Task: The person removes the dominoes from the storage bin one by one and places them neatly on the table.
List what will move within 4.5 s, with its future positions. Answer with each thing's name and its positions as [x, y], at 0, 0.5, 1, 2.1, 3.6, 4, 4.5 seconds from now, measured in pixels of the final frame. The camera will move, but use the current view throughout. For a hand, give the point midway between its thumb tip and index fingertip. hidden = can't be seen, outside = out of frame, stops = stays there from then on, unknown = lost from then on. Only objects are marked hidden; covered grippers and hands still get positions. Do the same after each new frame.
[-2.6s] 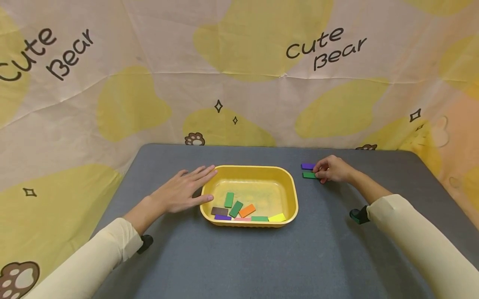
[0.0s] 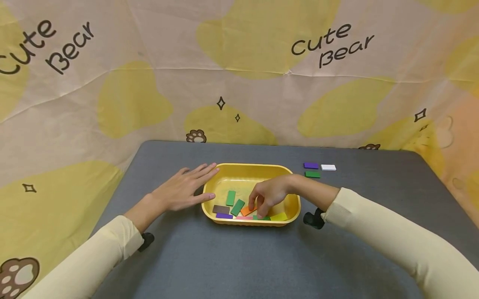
light green domino: [262, 218] [261, 219] [261, 218] [264, 218] [279, 190] [292, 181] [311, 171]
right hand: [253, 216] [255, 220] [252, 220] [250, 219] [269, 186] [283, 178] [306, 166]

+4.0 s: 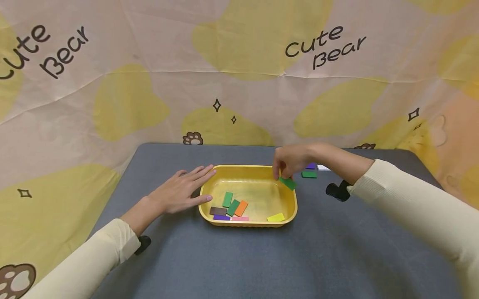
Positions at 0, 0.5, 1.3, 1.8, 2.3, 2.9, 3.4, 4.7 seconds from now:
light green domino: [288, 182] [307, 172] [325, 168] [325, 173] stops
right hand: [279, 178] [302, 167] [328, 165] [328, 171] [329, 174] [328, 174] [330, 174] [280, 169]

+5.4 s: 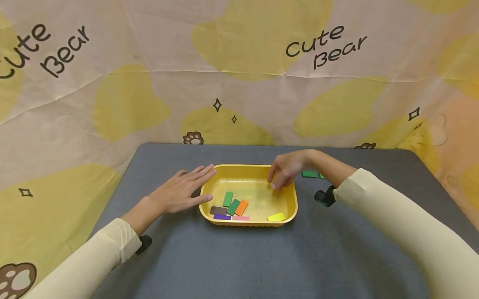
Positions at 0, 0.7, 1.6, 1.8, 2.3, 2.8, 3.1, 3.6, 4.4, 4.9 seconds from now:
yellow domino: [276, 218] [276, 218] [282, 217] [282, 216] [283, 216] [283, 215] [280, 208] [281, 196] [294, 180] [307, 172]
right hand: [268, 185] [264, 208] [270, 219] [272, 220] [271, 220] [270, 221] [267, 212] [270, 198] [283, 177] [298, 170]

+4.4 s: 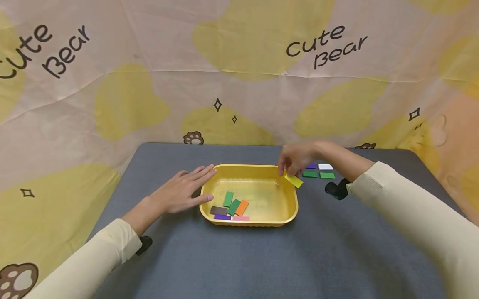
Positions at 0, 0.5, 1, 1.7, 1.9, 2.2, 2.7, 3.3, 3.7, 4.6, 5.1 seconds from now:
yellow domino: [294, 180] [307, 172] [312, 176] [316, 178] [315, 181] stops
right hand: [283, 176] [298, 170] [310, 172] [317, 177] [317, 179] [317, 182] [314, 183] [315, 182] [307, 171] [265, 167] [252, 181]

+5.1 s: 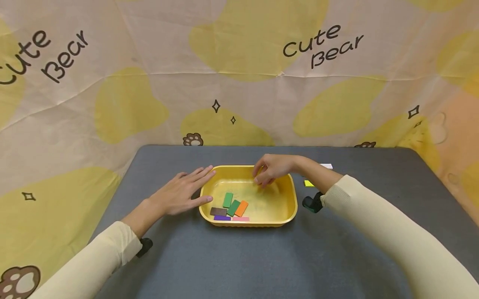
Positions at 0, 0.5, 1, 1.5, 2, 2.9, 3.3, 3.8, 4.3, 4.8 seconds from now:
orange domino: [242, 208] [242, 208] [240, 210] [241, 212] [241, 213] [255, 200] [272, 185] [296, 171] [318, 171] [328, 179]
right hand: [251, 181] [240, 196] [234, 199] [232, 202] [233, 205] [252, 194] [269, 180] [294, 167] [316, 168] [329, 177]

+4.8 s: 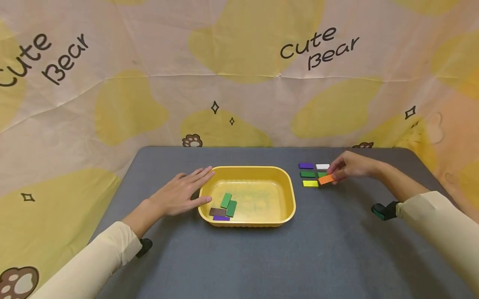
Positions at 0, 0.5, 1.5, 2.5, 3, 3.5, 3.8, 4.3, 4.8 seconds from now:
right hand: [327, 177] [330, 180] [330, 177] [270, 170] [254, 185] [243, 204] [239, 211] [240, 220] [244, 220]

